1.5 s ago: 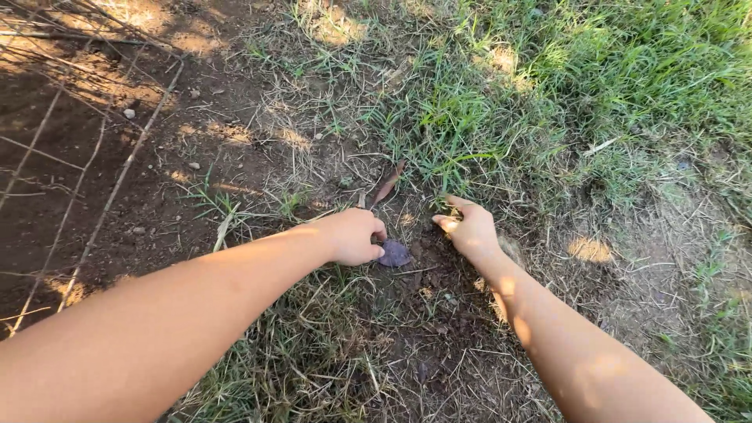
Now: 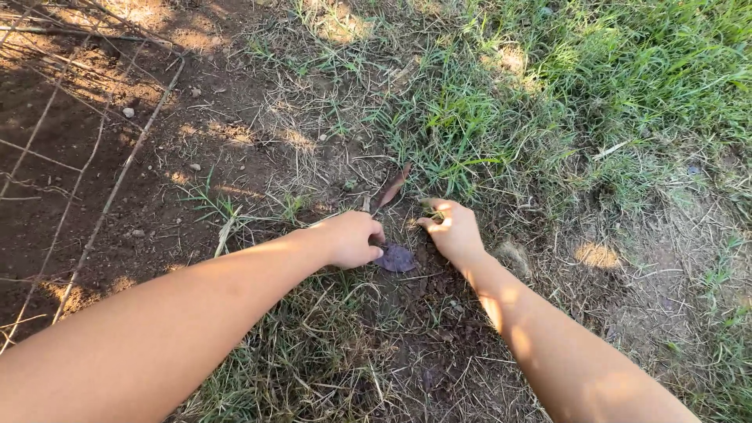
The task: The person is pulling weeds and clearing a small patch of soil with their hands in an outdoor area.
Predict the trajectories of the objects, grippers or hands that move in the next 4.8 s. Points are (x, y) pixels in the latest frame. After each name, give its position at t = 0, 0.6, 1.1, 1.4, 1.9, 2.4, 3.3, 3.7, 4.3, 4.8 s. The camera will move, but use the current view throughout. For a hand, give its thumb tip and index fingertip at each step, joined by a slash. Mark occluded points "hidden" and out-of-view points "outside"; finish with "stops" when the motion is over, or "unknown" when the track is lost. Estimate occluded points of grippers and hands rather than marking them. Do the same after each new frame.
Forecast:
tuft of green grass: (434, 215) (474, 224) (470, 199) (447, 208) (443, 201) (481, 206) (456, 213) (447, 214) (382, 267) hidden
pile of pulled grass: (300, 350) (300, 350) (300, 350) (300, 350) (300, 350) (300, 350) (300, 350) (300, 350) (300, 350) (272, 352)
left hand: (380, 254)/(381, 242) (378, 254)/(379, 244) (371, 270)/(380, 233) (370, 271)/(380, 239) (368, 269)/(379, 240) (365, 267)/(378, 239) (361, 265)/(377, 241) (360, 264)/(377, 240) (360, 261)/(373, 239) (309, 218)/(315, 206)
right hand: (420, 221)/(424, 203) (472, 235)/(473, 235) (458, 204)/(464, 199) (440, 236)/(444, 234) (438, 212)/(442, 205) (475, 213)/(481, 220) (465, 213)/(458, 209) (452, 220)/(460, 215) (396, 279)/(385, 265) (318, 338)/(322, 305)

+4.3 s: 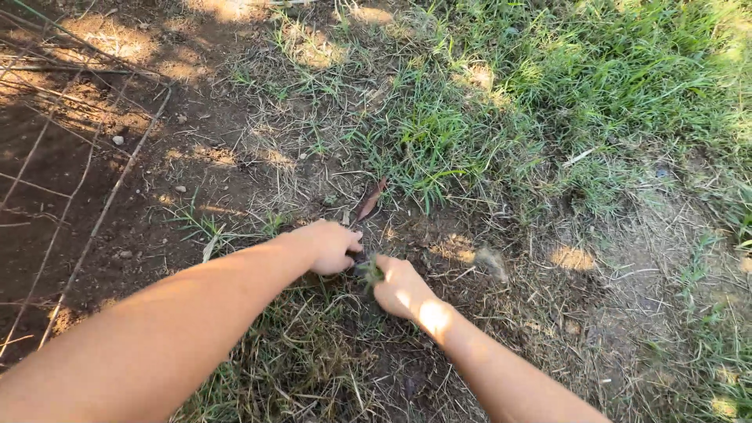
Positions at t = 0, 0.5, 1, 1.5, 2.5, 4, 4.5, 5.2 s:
purple leaf: (378, 267) (378, 267) (365, 269) (367, 273) (373, 275) (367, 267) (377, 280) (347, 339)
pile of pulled grass: (294, 350) (264, 351) (270, 351) (279, 366) stops
left hand: (347, 267)/(360, 245) (295, 228)/(302, 216) (284, 304)/(286, 298) (353, 261)/(358, 215) (337, 217)/(337, 201) (350, 263)/(344, 261) (345, 324)/(378, 277) (340, 349)/(349, 311)
right hand: (383, 283)/(373, 270) (306, 343)/(309, 312) (370, 287)/(371, 281) (375, 277)/(371, 264) (390, 280)/(387, 276) (371, 282)/(363, 277) (367, 316)/(373, 320) (401, 301)/(389, 284)

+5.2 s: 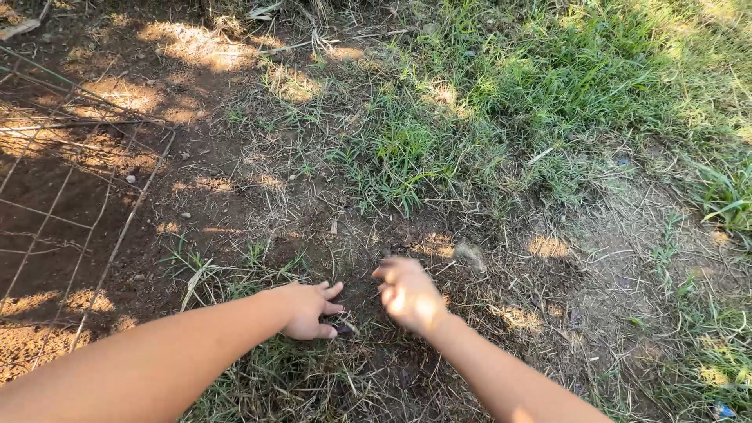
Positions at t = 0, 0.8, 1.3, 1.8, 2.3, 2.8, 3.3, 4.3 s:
left hand: (334, 333)/(342, 303) (340, 344)/(353, 323) (331, 309)/(347, 291) (362, 322)/(375, 300) (352, 321)/(358, 304) (360, 307)/(363, 293) (358, 306)/(363, 293) (346, 286)/(350, 275)
right hand: (387, 287)/(376, 275) (404, 353)/(399, 338) (344, 341)/(343, 319) (440, 297)/(437, 298) (441, 284)/(440, 288) (481, 282)/(488, 285) (390, 282)/(387, 267) (374, 283)/(372, 283)

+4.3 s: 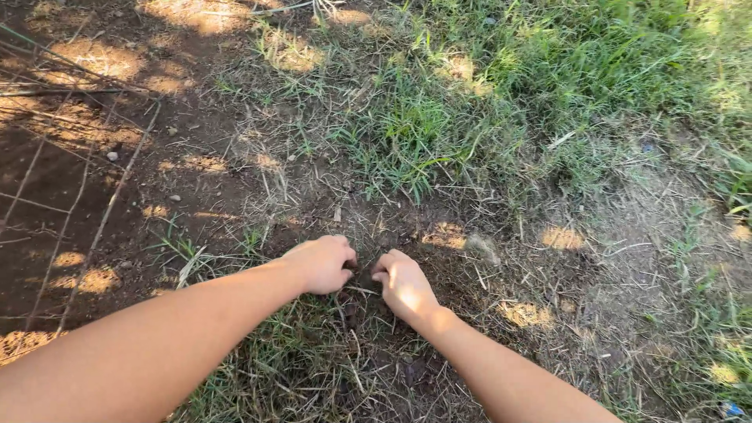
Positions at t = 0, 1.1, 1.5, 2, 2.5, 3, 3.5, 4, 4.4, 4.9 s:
left hand: (348, 279)/(352, 266) (449, 256)/(457, 239) (482, 227)/(486, 211) (460, 228)/(464, 219) (433, 197)/(432, 181) (452, 199)/(448, 182) (428, 234)/(419, 193) (438, 249)/(421, 209) stops
right hand: (378, 276)/(376, 276) (549, 236)/(542, 215) (541, 224)/(538, 209) (554, 203)/(549, 196) (532, 221)/(522, 210) (528, 228)/(519, 223) (539, 230)/(521, 207) (539, 218)/(522, 183) (543, 205)/(529, 190) (500, 225)/(524, 216)

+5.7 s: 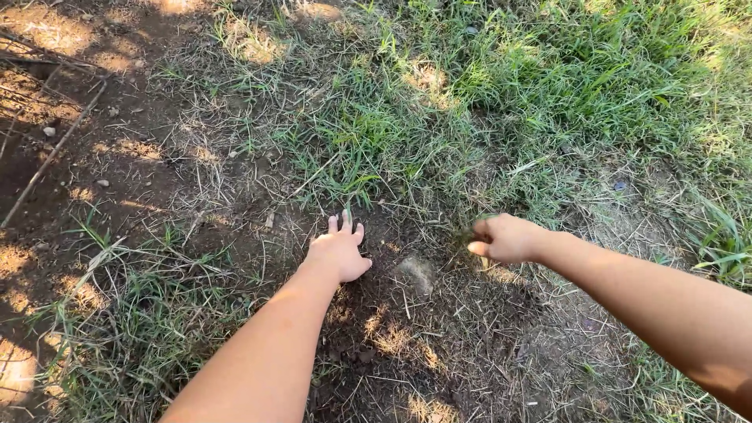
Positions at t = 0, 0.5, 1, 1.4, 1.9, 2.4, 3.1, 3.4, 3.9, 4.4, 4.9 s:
small clump of dry weeds: (466, 242) (448, 250) (445, 270) (481, 256) (452, 255) (443, 258) (469, 290) (445, 274) (439, 267) (433, 274) (435, 272)
right hand: (470, 248)/(483, 246) (461, 273)/(453, 264) (447, 283)/(460, 283) (493, 252)/(491, 251) (461, 270)/(458, 262) (469, 264)/(447, 259) (483, 295)/(476, 296) (453, 282)/(442, 271) (459, 272)/(450, 272) (454, 276)/(450, 282) (452, 280)/(454, 281)

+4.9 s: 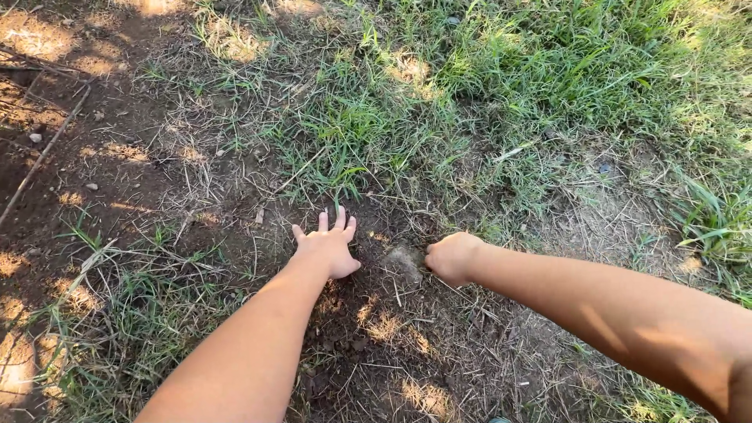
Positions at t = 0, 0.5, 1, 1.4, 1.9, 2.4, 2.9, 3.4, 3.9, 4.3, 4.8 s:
small clump of dry weeds: (428, 261) (438, 296) (489, 197) hidden hidden hidden hidden hidden hidden hidden hidden
right hand: (444, 268)/(447, 270) (447, 311)/(458, 313) (494, 198)/(508, 202) (440, 248)/(447, 218) (459, 241)/(448, 233) (463, 256)/(462, 256) (449, 255)/(444, 244) (462, 265)/(457, 262) (475, 279)/(472, 283) (464, 241)/(475, 232) (450, 233)/(442, 225)

